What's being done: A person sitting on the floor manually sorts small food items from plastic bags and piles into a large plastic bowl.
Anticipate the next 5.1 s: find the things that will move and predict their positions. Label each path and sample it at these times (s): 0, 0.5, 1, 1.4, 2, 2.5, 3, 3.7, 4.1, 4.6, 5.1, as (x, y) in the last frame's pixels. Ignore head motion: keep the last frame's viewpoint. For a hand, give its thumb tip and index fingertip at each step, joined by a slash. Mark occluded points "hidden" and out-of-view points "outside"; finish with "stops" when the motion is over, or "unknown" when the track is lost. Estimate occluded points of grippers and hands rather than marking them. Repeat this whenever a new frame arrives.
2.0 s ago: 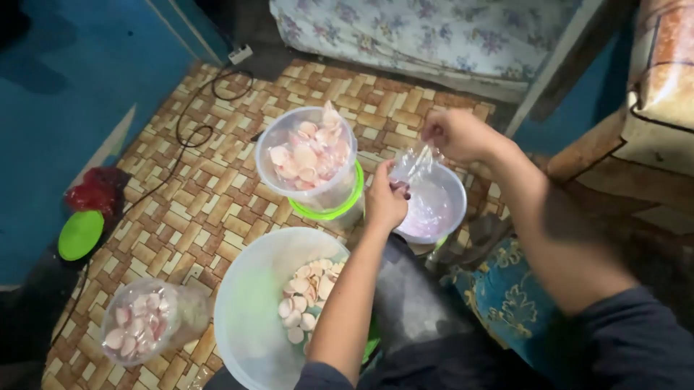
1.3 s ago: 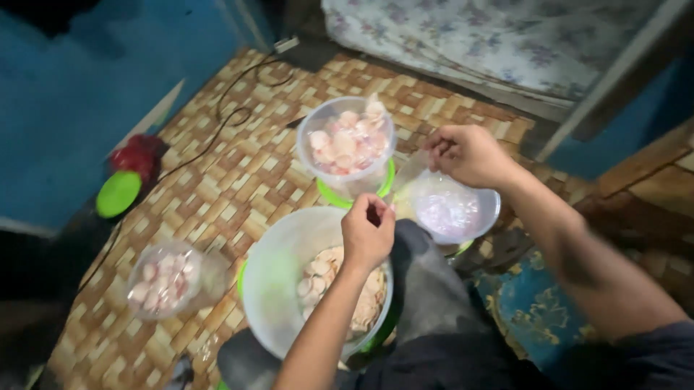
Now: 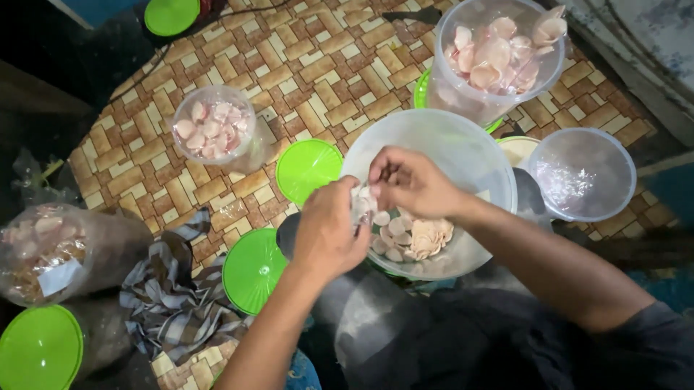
small clear plastic bag: (363, 202) (337, 206) (342, 202) (355, 206) (388, 221) (379, 218) (371, 226) (374, 235) (382, 231) (383, 226) (383, 219)
pale pink round crackers: hidden hidden hidden (407, 191) (401, 209) (388, 222) (374, 230) hidden hidden (372, 239) (366, 221)
left hand: (364, 220)/(357, 180) (343, 226)/(327, 179) (342, 226)/(327, 180) (359, 225)/(345, 178) (370, 223)/(376, 198) (367, 227)/(359, 187) (361, 218)/(351, 195) (375, 238)/(366, 210) (377, 233)/(381, 226) (399, 255)/(381, 206) (377, 231)/(373, 192)
right hand: (372, 188)/(368, 175) (396, 225)/(399, 219) (394, 207)/(391, 202) (407, 194)/(407, 183) (399, 218)/(406, 201) (389, 229)/(389, 213) (378, 236)/(382, 231) (375, 232)/(374, 225) (371, 226)/(370, 191) (376, 224)/(376, 211) (383, 230)/(389, 211)

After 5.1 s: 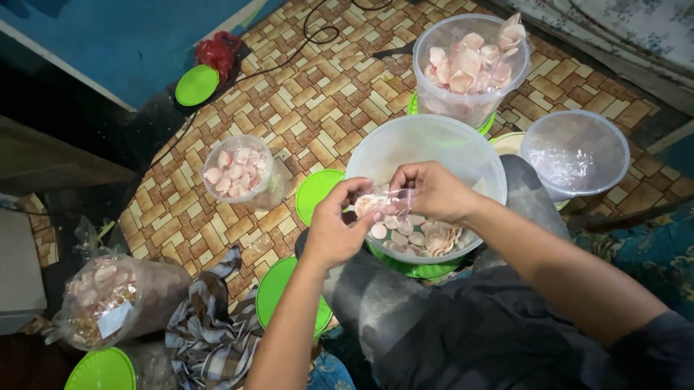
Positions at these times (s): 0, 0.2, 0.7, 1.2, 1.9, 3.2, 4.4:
small clear plastic bag: (382, 203) (378, 202) (336, 185) (331, 181) (353, 195) (368, 186) (392, 202)
pale pink round crackers: (368, 206) (365, 207) (317, 192) (315, 187) (341, 200) (352, 199) hidden
pale pink round crackers: hidden hidden hidden hidden (397, 176) (375, 186) (392, 207)
left hand: (377, 213)/(369, 180) (378, 212)/(374, 185) (335, 201)/(315, 169) (330, 193)/(317, 165) (359, 203)/(351, 176) (373, 199)/(359, 167) (373, 201)/(381, 188)
right hand: (383, 212)/(387, 196) (382, 206)/(390, 191) (397, 211)/(395, 209) (417, 221)/(409, 220) (411, 175)/(416, 148) (387, 178)/(396, 169) (408, 215)/(404, 199)

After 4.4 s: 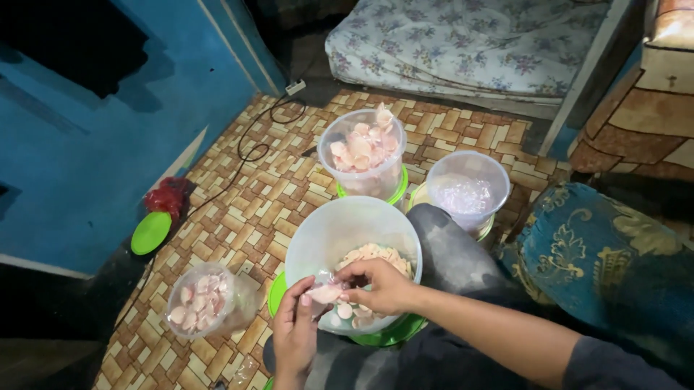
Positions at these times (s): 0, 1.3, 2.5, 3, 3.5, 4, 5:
small clear plastic bag: (324, 288) (349, 302) (338, 298) (347, 296) (344, 308) (353, 306) (360, 308)
pale pink round crackers: (325, 294) (353, 300) (336, 302) hidden hidden hidden hidden
left hand: (305, 295)/(312, 280) (334, 299)/(335, 294) (346, 300)/(333, 285) (337, 296)/(336, 294) (352, 303)/(355, 302) (356, 306)/(352, 309) (356, 312)/(352, 295)
right hand: (341, 295)/(335, 282) (363, 306)/(351, 292) (353, 289)/(357, 287) (359, 279)/(353, 270) (360, 296)/(358, 288) (361, 300)/(358, 291) (366, 299)/(364, 293)

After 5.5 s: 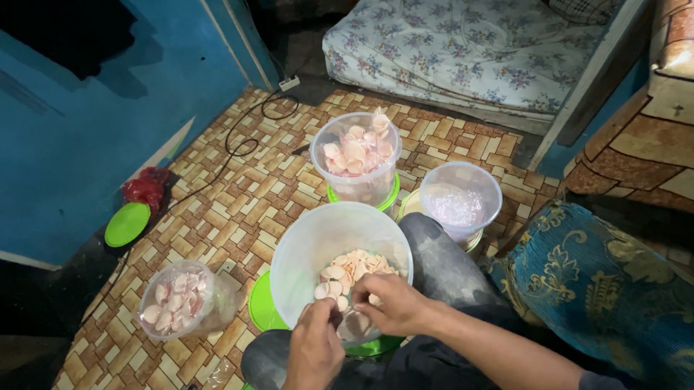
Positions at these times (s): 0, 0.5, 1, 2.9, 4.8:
small clear plastic bag: (351, 324) (353, 321) (364, 141) hidden hidden
left hand: (328, 322)/(335, 305) (329, 316)/(332, 317) (357, 337)/(346, 305) unknown
right hand: (357, 305)/(356, 301) (347, 306)/(363, 311) (370, 141)/(379, 127) (403, 225)/(399, 227) (448, 193)/(451, 198)

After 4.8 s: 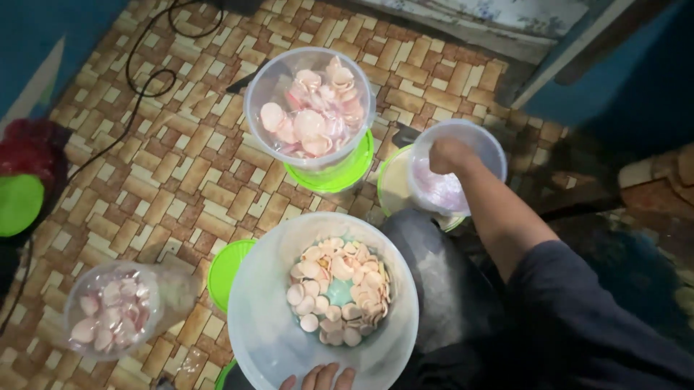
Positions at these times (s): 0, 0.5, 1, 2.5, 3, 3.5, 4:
small clear plastic bag: hidden hidden hidden hidden hidden (444, 180) (411, 242)
left hand: (356, 384)/(348, 373) (368, 389)/(349, 373) (363, 389)/(355, 374) outside/(358, 381) outside/(356, 375) outside/(357, 379) outside/(321, 360)
right hand: (441, 161)/(444, 168) (439, 171)/(442, 166) (452, 172)/(453, 167) (448, 176)/(452, 175) (438, 198)/(429, 173) (449, 162)/(435, 164) (426, 230)/(424, 241)

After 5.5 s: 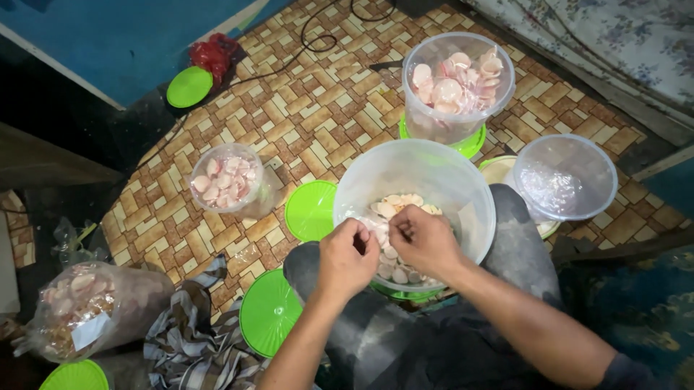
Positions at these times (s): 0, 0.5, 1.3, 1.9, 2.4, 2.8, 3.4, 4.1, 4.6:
small clear plastic bag: (374, 230) (358, 227) (326, 235) (333, 238) (344, 241) (346, 236) (343, 240) (304, 223) (284, 215)
pale pink round crackers: hidden hidden hidden (373, 233) (361, 245) (354, 240) (343, 238) (307, 228) (287, 223)
left hand: (372, 233)/(363, 240) (358, 243)/(347, 211) (331, 232)/(316, 225) (335, 235)/(318, 224) (344, 251)/(336, 233) (344, 256)/(335, 236) (349, 252)/(329, 229) (310, 217)/(291, 216) (314, 224)/(270, 196)
right hand: (392, 230)/(395, 224) (378, 207)/(358, 203) (418, 215)/(402, 220) (390, 236)/(380, 220) (368, 238)/(360, 225) (355, 233)/(358, 207) (344, 241)/(348, 219) (381, 202)/(375, 203) (382, 211)/(382, 212)

